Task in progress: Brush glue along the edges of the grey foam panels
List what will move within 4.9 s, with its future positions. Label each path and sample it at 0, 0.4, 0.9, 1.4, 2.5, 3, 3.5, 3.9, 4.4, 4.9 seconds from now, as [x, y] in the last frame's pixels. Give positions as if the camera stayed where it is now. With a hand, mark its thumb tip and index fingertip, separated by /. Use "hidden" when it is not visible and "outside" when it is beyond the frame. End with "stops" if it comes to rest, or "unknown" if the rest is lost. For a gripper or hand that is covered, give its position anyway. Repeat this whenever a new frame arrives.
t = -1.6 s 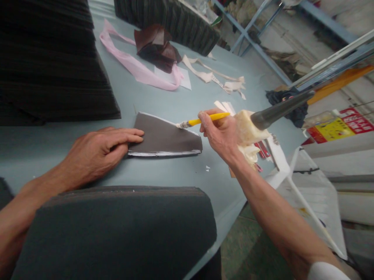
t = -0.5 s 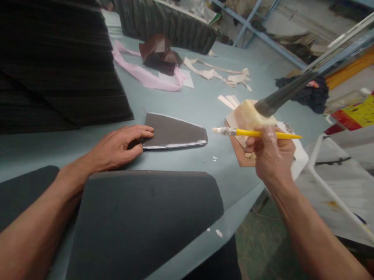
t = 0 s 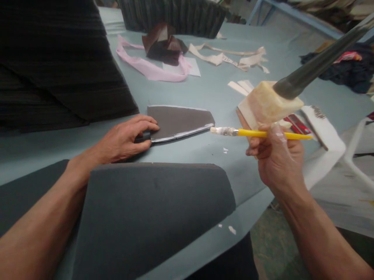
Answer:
yellow-handled glue brush: [257, 134] [246, 137] [244, 135] [242, 133] hidden hidden hidden hidden hidden [309, 205]
grey tapered foam panel: [178, 123] [178, 124] [178, 122] [178, 111] [175, 41] hidden [132, 224] hidden [147, 191] [154, 176]
left hand: [153, 142]/[159, 132] [154, 139]/[160, 134] [154, 139]/[159, 136] [149, 121]/[152, 122] unknown
right hand: [274, 123]/[258, 130] [260, 126]/[250, 135] [253, 125]/[247, 134] [255, 124]/[246, 130] unknown

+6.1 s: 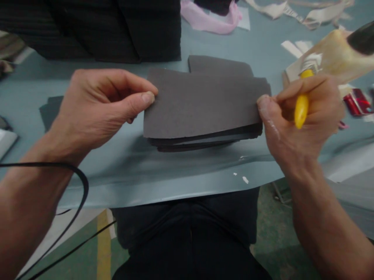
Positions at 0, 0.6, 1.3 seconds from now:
yellow-handled glue brush: [304, 95] [299, 98] [294, 100]
left hand: [154, 96]/[150, 92] [158, 105]/[156, 102] [158, 105]/[155, 105]
right hand: [258, 102]/[277, 105] [257, 111]/[272, 114] [256, 110]/[268, 114]

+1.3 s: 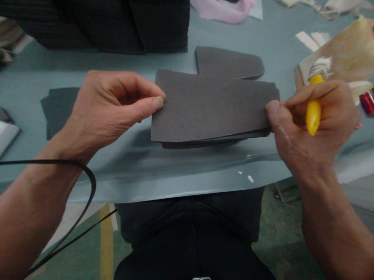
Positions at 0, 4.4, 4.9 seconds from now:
yellow-handled glue brush: [315, 97] [328, 98] [336, 114]
grey tapered foam panel: [213, 107] [224, 105] hidden
right hand: [269, 108]/[283, 112] [279, 101]/[291, 103] [296, 110]/[302, 117]

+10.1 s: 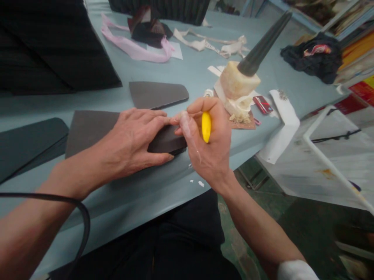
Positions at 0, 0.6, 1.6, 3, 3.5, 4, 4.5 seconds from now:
yellow-handled glue brush: [206, 121] [188, 118] [186, 114] [176, 119] [176, 117] [170, 113] [145, 120]
left hand: [170, 154]/[173, 127] [166, 151]/[170, 127] [167, 153]/[169, 124] [149, 167]/[138, 118] [137, 171]/[129, 120] [141, 167]/[128, 120] [142, 168]/[131, 120]
right hand: [177, 109]/[187, 116] [165, 128]/[166, 124] [170, 128]/[166, 133] [165, 133]/[157, 137] [165, 132]/[155, 137] [153, 130]/[145, 130] [127, 145]/[126, 135]

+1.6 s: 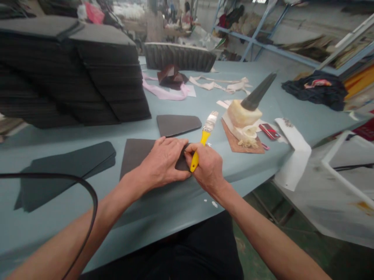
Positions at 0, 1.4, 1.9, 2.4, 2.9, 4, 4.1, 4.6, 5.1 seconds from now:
yellow-handled glue brush: [203, 140] [197, 144] [197, 143] [193, 140] [174, 144] [177, 142] [177, 141] [178, 146] [176, 147]
left hand: [187, 170]/[189, 147] [174, 181]/[167, 142] [165, 183]/[161, 143] [167, 180]/[159, 143] [167, 181]/[161, 143] [81, 164]/[92, 144] [93, 179]/[99, 156] [135, 204]/[124, 161] [139, 193]/[126, 158]
right hand: [191, 150]/[187, 154] [187, 154]/[181, 157] [187, 153]/[180, 157] [180, 152]/[174, 151] [159, 162]/[159, 154] [161, 165]/[162, 154] [162, 164]/[162, 153] [158, 182]/[163, 162] [154, 186]/[161, 165]

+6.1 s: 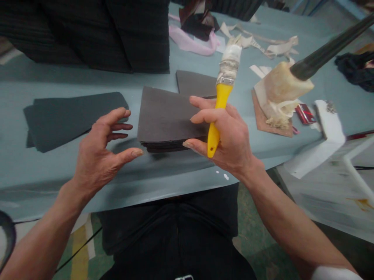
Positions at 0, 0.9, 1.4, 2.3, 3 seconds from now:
yellow-handled glue brush: [222, 100] [234, 97] [267, 113] [248, 113] [246, 109]
grey tapered foam panel: [181, 117] [190, 122] [190, 122] [183, 118] [188, 112]
left hand: [143, 153]/[125, 111] [188, 198]/[175, 195] [172, 160]/[132, 114] [157, 153]/[141, 116] [153, 146]/[143, 115]
right hand: [179, 142]/[186, 123] [185, 122]/[186, 106] [256, 105]/[255, 102] [230, 114]/[234, 108] [232, 111]/[232, 106]

